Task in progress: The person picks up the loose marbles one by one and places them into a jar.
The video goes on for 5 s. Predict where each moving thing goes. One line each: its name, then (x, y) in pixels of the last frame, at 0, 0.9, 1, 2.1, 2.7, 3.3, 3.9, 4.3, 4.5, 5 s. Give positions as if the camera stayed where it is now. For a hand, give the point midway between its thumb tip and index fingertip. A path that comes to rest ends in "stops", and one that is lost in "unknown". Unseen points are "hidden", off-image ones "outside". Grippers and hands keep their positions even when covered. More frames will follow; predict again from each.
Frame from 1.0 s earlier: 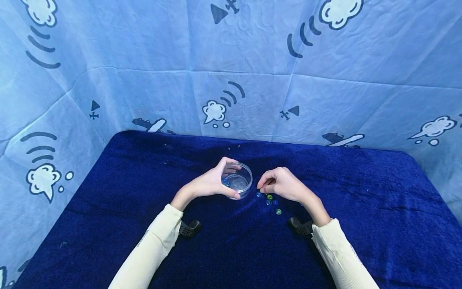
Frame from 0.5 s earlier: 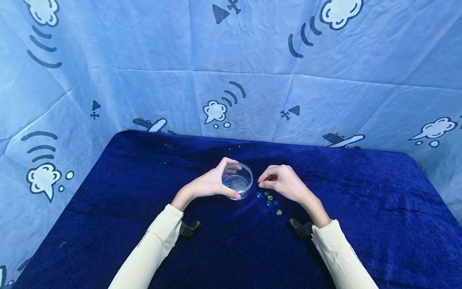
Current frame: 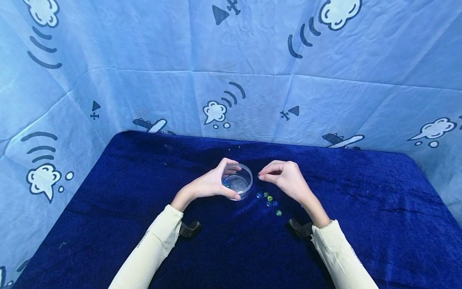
green glass marble: (258, 176) (252, 173) (252, 173) (245, 176) (245, 176) (233, 184) (234, 176) (232, 176) stops
right hand: (268, 176) (260, 172) (260, 172) (256, 175) (255, 176) (255, 176) (257, 175) (258, 174) (258, 174) (264, 172)

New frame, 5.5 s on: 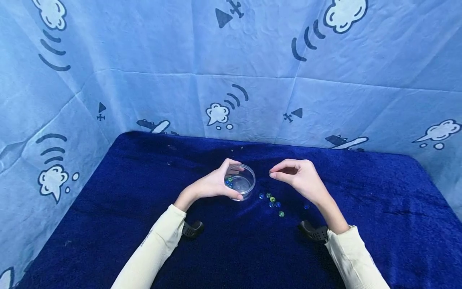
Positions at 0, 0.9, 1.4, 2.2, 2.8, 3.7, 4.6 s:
blue glass marble: (306, 207) (306, 207) (307, 206) (291, 196) (265, 182) (244, 177) (243, 178)
right hand: (279, 173) (310, 197) (311, 206) (298, 195) (275, 181) (254, 176) (253, 176)

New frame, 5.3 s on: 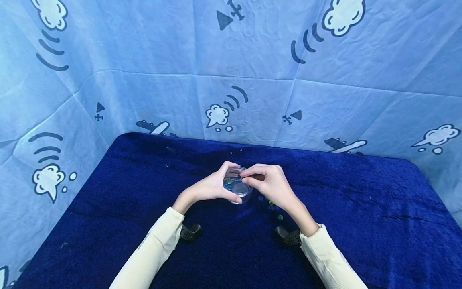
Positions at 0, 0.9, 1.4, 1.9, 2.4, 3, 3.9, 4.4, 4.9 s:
right hand: (251, 178) (252, 178) (252, 178) (251, 178) (251, 179) (251, 179) (254, 177) (260, 173) (266, 186)

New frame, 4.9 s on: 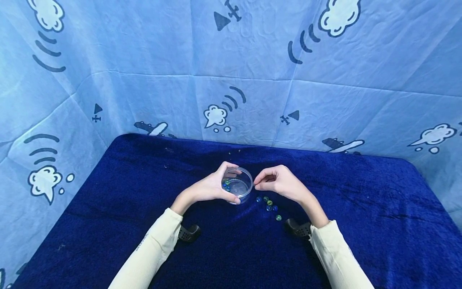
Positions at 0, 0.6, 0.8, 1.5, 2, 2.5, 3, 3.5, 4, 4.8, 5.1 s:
blue glass marble: (258, 199) (258, 199) (258, 199) (258, 200) (256, 195) (256, 186) (256, 179) (255, 174) (253, 174) (247, 178) (246, 179)
right hand: (264, 186) (266, 196) (266, 197) (266, 202) (265, 196) (266, 186) (266, 178) (265, 174) (262, 173) (257, 177) (257, 179)

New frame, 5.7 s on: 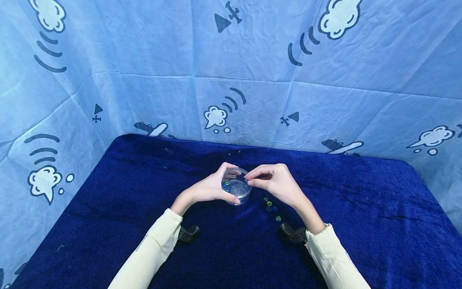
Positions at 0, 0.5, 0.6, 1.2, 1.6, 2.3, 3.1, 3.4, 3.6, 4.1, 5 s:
blue glass marble: (246, 180) (243, 189) (245, 188) (238, 180) (232, 182) stops
right hand: (256, 180) (256, 179) (256, 179) (258, 178) (259, 178) (260, 178) (263, 183) (266, 186) (266, 188) (268, 192) (269, 197)

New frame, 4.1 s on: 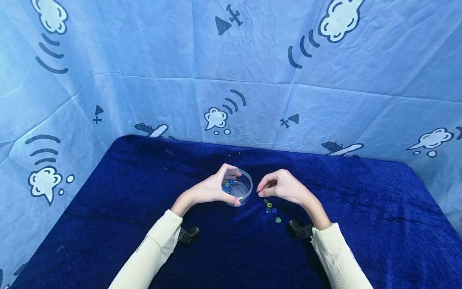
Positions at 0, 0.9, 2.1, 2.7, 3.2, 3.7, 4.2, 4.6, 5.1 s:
green glass marble: (266, 201) (266, 201) (264, 201) (261, 197) (258, 187) (257, 179) (251, 181) (247, 182) (245, 182)
right hand: (268, 193) (269, 198) (272, 202) (270, 198) (268, 186) (266, 178) (260, 180) (257, 181) (254, 182)

